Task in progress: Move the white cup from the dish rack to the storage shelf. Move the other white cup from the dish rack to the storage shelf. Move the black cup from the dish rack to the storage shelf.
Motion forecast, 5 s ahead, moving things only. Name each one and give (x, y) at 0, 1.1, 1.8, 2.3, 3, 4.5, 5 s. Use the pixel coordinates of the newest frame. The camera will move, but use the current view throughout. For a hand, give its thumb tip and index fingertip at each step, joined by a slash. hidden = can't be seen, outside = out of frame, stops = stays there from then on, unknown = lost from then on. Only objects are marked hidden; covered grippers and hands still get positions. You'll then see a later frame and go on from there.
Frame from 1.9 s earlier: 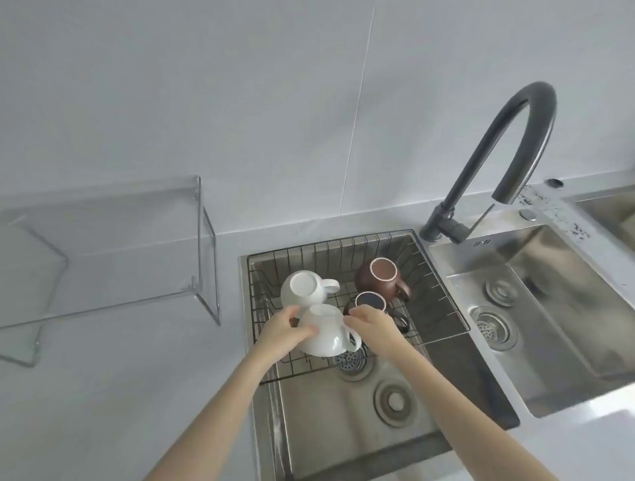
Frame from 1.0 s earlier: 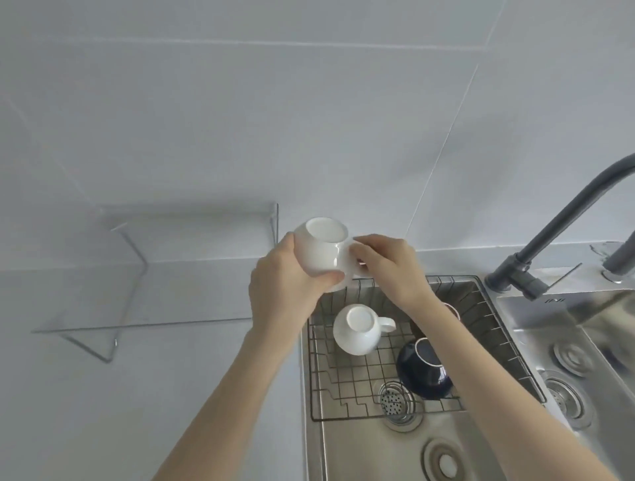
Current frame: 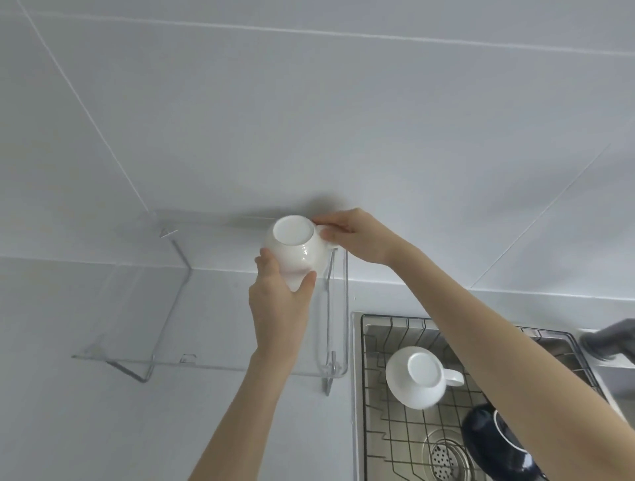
white cup: (416, 377) (418, 376) (383, 290) (288, 318) stops
black cup: (498, 441) (498, 441) (498, 441) (498, 441) (498, 441) (274, 248) (174, 238)
left hand: (311, 271)/(269, 249) (437, 395)/(414, 359) (421, 328)/(393, 261) (302, 355)/(285, 290) (480, 426)/(463, 354) (286, 297)/(271, 219) (183, 260)/(166, 217)
right hand: (325, 231)/(307, 228) (451, 378)/(445, 381) (436, 302)/(429, 283) (317, 321)/(323, 325) (515, 375)/(502, 352) (338, 259)/(325, 248) (215, 237)/(210, 234)

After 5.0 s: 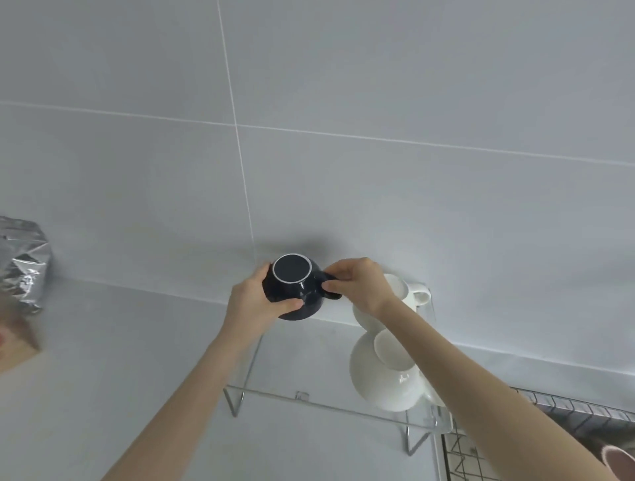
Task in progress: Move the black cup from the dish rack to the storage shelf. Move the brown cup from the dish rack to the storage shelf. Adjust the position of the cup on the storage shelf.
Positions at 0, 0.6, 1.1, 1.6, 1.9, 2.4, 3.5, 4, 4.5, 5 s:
brown cup: (613, 460) (613, 460) (613, 460) (613, 460) (624, 477) (625, 446) (278, 350) (258, 351) (254, 355) (252, 353)
left hand: (303, 305)/(289, 267) (298, 302)/(276, 275) (468, 346)/(445, 301) outside/(596, 460) outside/(594, 439) outside/(594, 406) (285, 374)/(263, 313) (266, 369)/(250, 319) (227, 319)/(240, 326) (216, 338)/(229, 348)
right hand: (328, 288)/(323, 285) (317, 283)/(311, 276) (503, 310)/(488, 296) outside outside outside (313, 359)/(309, 364) (292, 356)/(290, 354) (341, 356)/(319, 345) (330, 348)/(308, 335)

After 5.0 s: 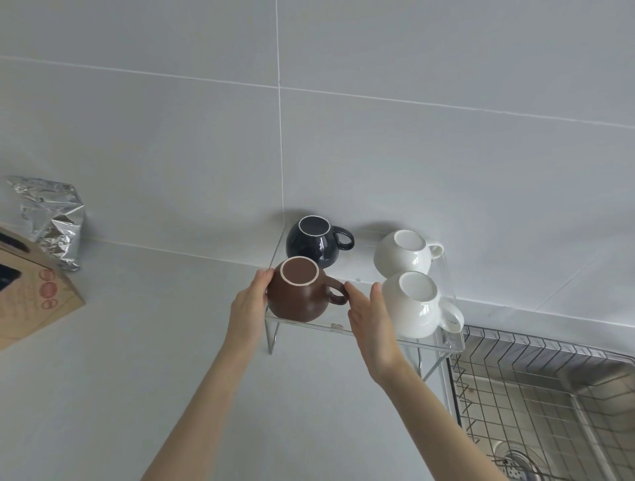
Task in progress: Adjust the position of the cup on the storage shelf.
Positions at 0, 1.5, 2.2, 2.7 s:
white cup: (404, 253) (404, 253) (404, 254) (417, 253)
left hand: (273, 270)/(281, 281) (371, 219)/(374, 226) (381, 232)/(385, 241) (386, 263)/(413, 281)
right hand: (366, 282)/(341, 278) (457, 222)/(440, 222) (467, 252)/(445, 251) (484, 320)/(457, 305)

